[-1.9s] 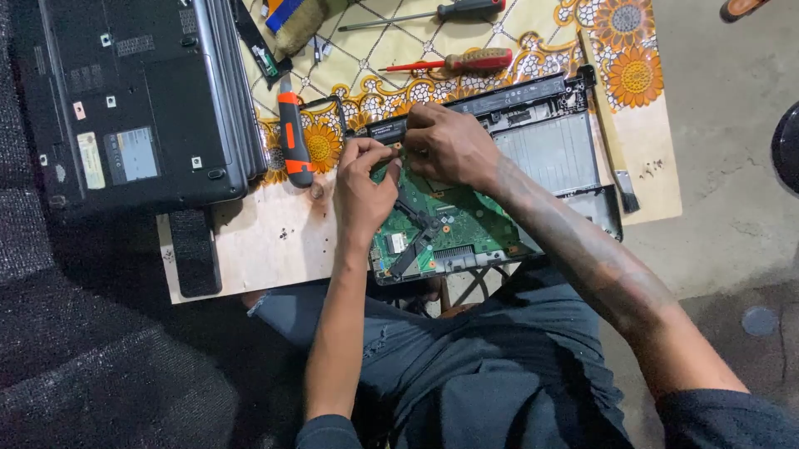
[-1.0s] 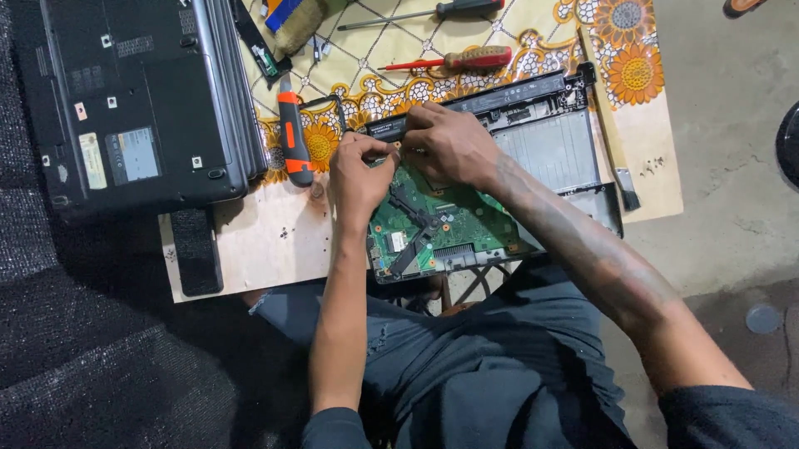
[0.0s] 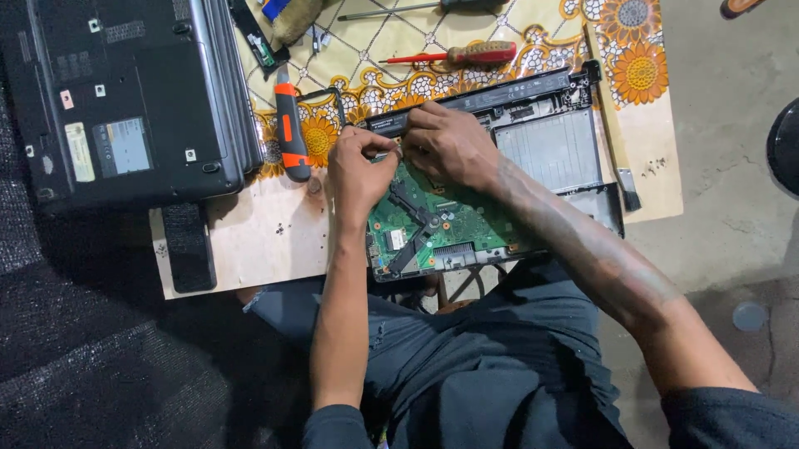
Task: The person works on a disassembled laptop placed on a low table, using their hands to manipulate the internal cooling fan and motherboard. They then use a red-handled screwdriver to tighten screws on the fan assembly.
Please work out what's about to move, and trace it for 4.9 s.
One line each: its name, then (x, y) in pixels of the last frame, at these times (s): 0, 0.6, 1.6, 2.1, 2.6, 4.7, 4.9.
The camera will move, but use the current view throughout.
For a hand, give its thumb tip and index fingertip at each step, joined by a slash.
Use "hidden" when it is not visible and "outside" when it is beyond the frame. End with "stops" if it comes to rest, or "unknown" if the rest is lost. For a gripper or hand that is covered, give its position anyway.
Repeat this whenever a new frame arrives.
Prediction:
left hand: (393, 154)/(393, 151) (394, 154)/(392, 150) (400, 155)/(397, 157) (389, 149)/(395, 153) (399, 155)/(397, 153) (429, 174)/(434, 160) (430, 174)/(433, 162)

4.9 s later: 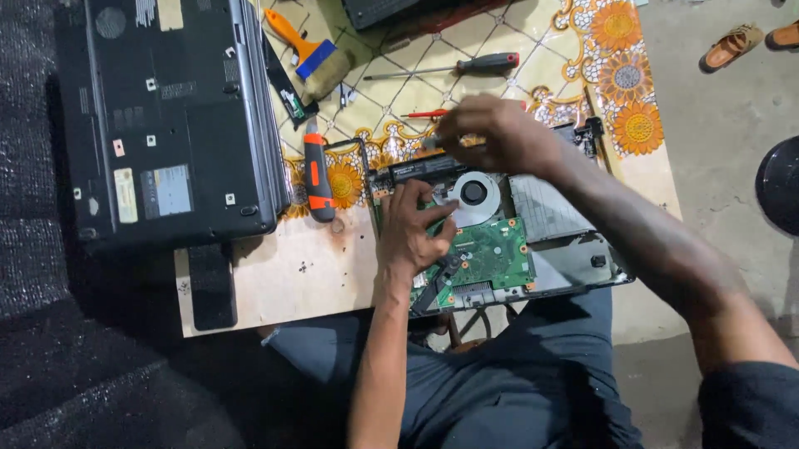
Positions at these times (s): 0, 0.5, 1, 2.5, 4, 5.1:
left hand: (451, 220)/(453, 208) (455, 219)/(448, 214) (455, 220)/(448, 214) (453, 219)/(451, 212) (434, 203)/(435, 200) (433, 206)/(436, 190)
right hand: (442, 145)/(438, 143) (458, 186)/(460, 183) (456, 190)/(469, 186) (458, 188)/(455, 184) (456, 188)/(458, 185) (487, 176)/(488, 173)

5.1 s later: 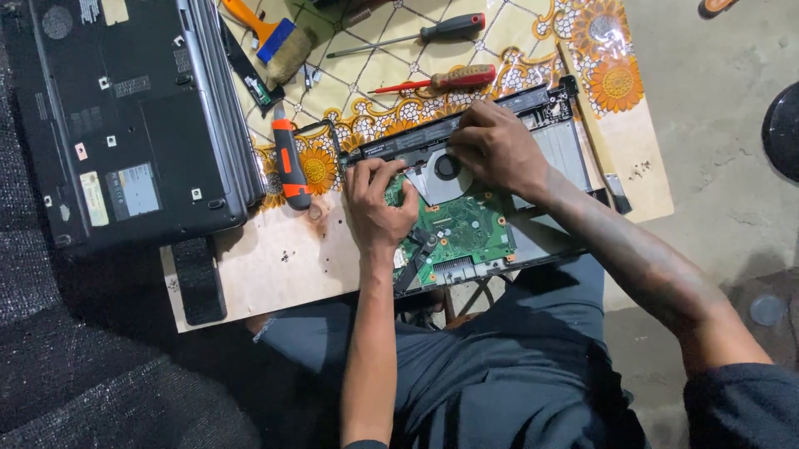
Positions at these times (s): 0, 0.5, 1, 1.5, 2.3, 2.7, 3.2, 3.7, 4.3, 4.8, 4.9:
left hand: (401, 186)/(403, 169) (401, 186)/(406, 166) (408, 187)/(417, 166) (406, 186)/(415, 163) (412, 158)/(417, 153) (422, 161)/(418, 153) (423, 163)/(419, 150) (417, 159)/(419, 150) (420, 161)/(422, 154) (427, 160)/(426, 151) (424, 161)/(424, 145)
right hand: (456, 149)/(457, 146) (453, 147)/(458, 142) (452, 171)/(469, 157) (451, 165)/(468, 156) stops

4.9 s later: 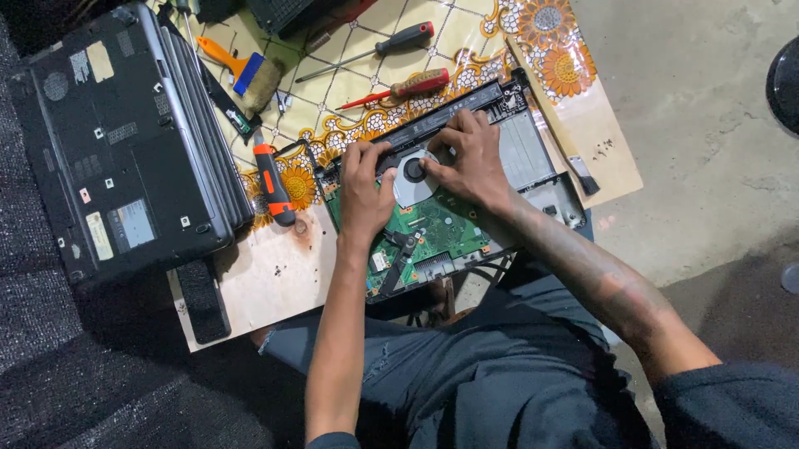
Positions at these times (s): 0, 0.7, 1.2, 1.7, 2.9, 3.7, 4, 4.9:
black flat cable: hidden hidden (384, 159) (384, 159) (383, 163) (385, 147) (310, 145) (349, 162)
left hand: (392, 165)/(390, 150) (390, 169)/(379, 153) (368, 171)/(362, 161) (369, 174)/(359, 161) (358, 197)/(367, 170) (388, 161)/(374, 125) (320, 168)/(320, 157) (341, 179)/(341, 179)
right hand: (422, 163)/(435, 154) (424, 155)/(430, 150) (424, 155)/(433, 151) (416, 152)/(412, 147) (411, 141)/(414, 141) (424, 110)/(426, 110) (410, 164)/(407, 162) (384, 183)/(381, 177)

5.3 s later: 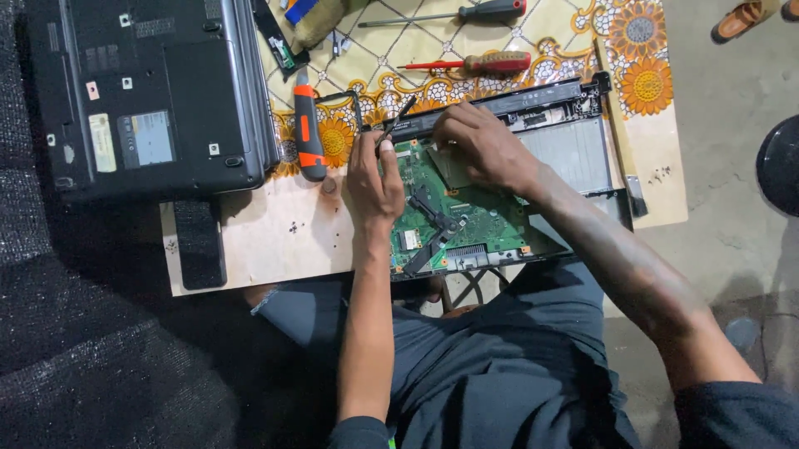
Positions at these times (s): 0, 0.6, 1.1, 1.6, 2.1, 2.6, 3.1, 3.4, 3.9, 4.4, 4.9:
silver laptop cooling fan: (454, 163) (489, 91) (536, 172) (523, 194) (515, 179) (505, 169) (554, 160) (567, 219) (539, 262) (516, 149) (485, 152)
black flat cable: (397, 120) (403, 116) (461, 152) (467, 146) (456, 136) (447, 134) (454, 135) (459, 134) (459, 132) (453, 134) (440, 134)
left hand: (385, 145)/(392, 141) (395, 145)/(395, 127) (450, 148)/(451, 145) (452, 150)/(450, 149) (425, 161)/(416, 134) (440, 150)/(423, 129) (429, 151)/(424, 138) stops
right hand: (442, 152)/(444, 146) (539, 83)/(541, 83) (531, 122)/(532, 117) (490, 148)/(492, 145) (486, 140)/(487, 144) (474, 130)/(478, 134) (495, 108)/(514, 114) (558, 185)/(538, 158) (542, 253)/(528, 208) (526, 138)/(518, 110) (494, 135)/(487, 118)

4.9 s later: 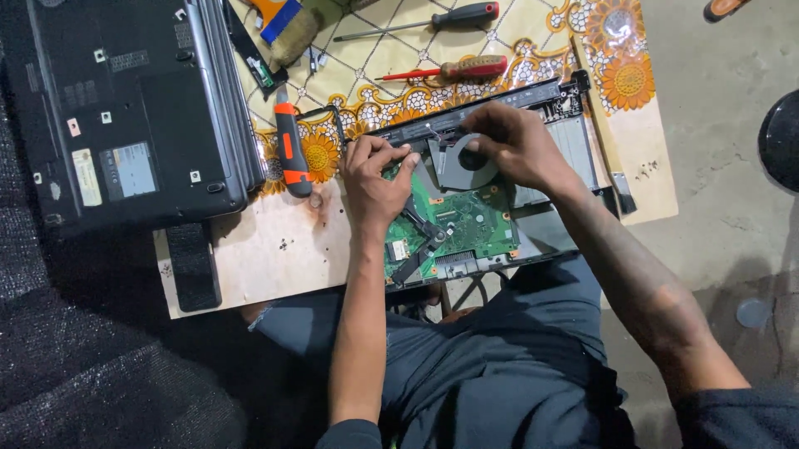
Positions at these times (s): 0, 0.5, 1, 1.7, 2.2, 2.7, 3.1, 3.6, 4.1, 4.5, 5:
silver laptop cooling fan: (464, 161) (465, 172) (464, 172) (459, 175) (451, 165) (450, 166) (451, 167) (450, 167) (460, 159) (485, 157) (480, 174)
black flat cable: (419, 145) (421, 147) (423, 146) (420, 147) (414, 143) (416, 144) (416, 145) (420, 145) (422, 142) (429, 142) (439, 140)
left hand: (414, 157)/(407, 153) (414, 155)/(405, 153) (415, 155)/(405, 154) (414, 156)/(406, 156) (408, 159)/(406, 155) (409, 157)/(407, 154) (409, 154)/(407, 152) (405, 162)/(414, 151) (409, 164)/(418, 144) (418, 162)/(421, 144) (433, 151)/(429, 148)
right hand: (472, 143)/(464, 126) (470, 152)/(466, 145) (469, 148)/(464, 143) (475, 206)/(448, 159) (463, 190)/(439, 146) (467, 171)/(449, 145) (471, 149)/(448, 139) (474, 146)/(446, 145) (484, 136)/(463, 130) (514, 145)/(496, 132) (497, 208)/(488, 161)

